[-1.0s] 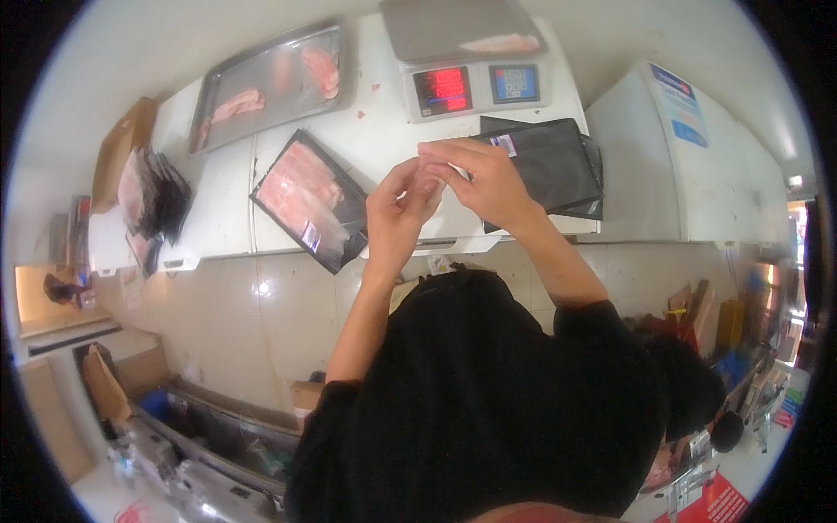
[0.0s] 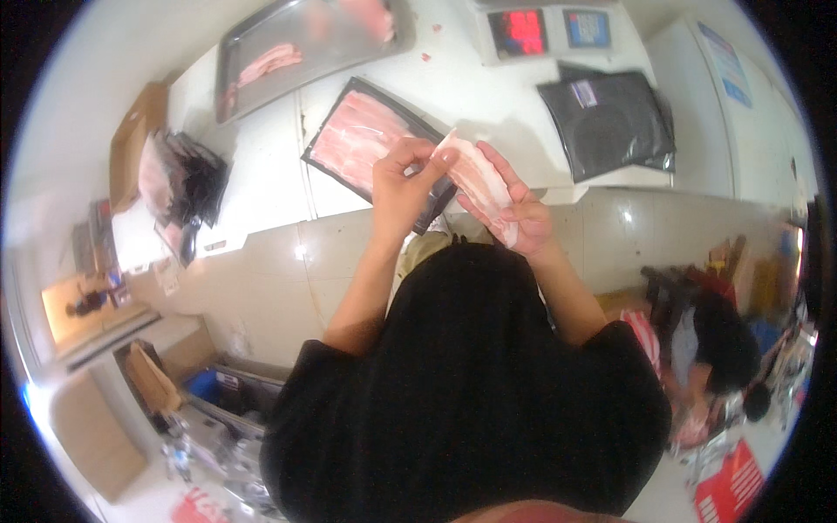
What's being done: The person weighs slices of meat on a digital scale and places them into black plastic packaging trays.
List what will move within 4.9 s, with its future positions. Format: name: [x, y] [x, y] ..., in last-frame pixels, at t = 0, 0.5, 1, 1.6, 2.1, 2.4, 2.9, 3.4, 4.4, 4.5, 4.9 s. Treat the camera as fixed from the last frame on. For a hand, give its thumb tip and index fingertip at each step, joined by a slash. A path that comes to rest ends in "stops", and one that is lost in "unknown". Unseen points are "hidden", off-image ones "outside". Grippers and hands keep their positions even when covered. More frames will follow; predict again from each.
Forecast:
pink meat slice with white fat: [477, 180] [470, 214] [389, 145] [398, 148] [403, 149] hidden hidden hidden hidden hidden hidden
pale pink meat slice: outside outside outside outside outside outside outside [583, 14] [529, 139] stops
left hand: [447, 156]/[441, 143] [453, 201]/[447, 189] [444, 200]/[446, 185] [376, 143]/[378, 130] [372, 154]/[362, 136] [360, 188]/[349, 176] [429, 214]/[421, 210] [534, 159]/[523, 140] [529, 132]/[520, 113] [527, 135]/[515, 115] [526, 139]/[512, 124]
right hand: [505, 214]/[478, 147] [488, 242]/[476, 191] [420, 155]/[395, 130] [433, 172]/[432, 143] [479, 208]/[475, 191] [578, 99]/[578, 83] outside [591, 8]/outside [538, 121]/[523, 94] [535, 125]/[520, 100] [534, 116]/[512, 97]

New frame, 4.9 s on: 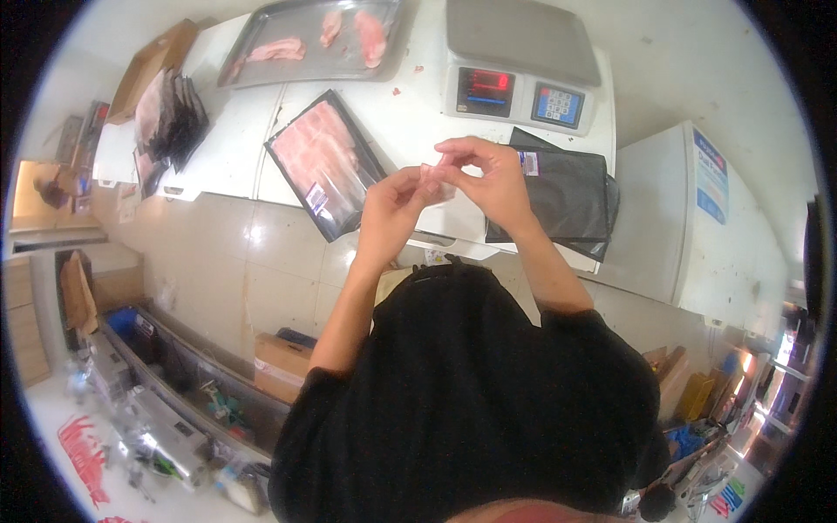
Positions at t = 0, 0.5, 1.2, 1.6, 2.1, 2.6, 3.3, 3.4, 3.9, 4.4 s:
pale pink meat slice: [438, 186] [403, 187] [366, 211] [339, 157] [342, 158] [344, 169] [353, 153] [355, 153] hidden hidden
black and clear meat packaging pouch: [326, 163] [326, 163] [333, 159] [330, 156] [333, 170] [330, 175] [341, 167] [341, 167] [336, 165] [347, 160]
left hand: [435, 183]/[431, 168] [370, 160]/[372, 158] [363, 224]/[361, 220] [357, 227]/[356, 226] [322, 140]/[333, 130] [314, 143]/[323, 136] [321, 150]/[331, 142] [321, 151]/[332, 140] [307, 179]/[309, 178] [365, 223]/[366, 245]
right hand: [448, 164]/[437, 144] [434, 177]/[389, 165] [376, 245]/[374, 212] [345, 170]/[344, 147] [352, 165]/[336, 147] [359, 167]/[348, 157] [381, 189]/[384, 168] [384, 191]/[388, 170] [423, 215]/[431, 206] [408, 180]/[419, 196]

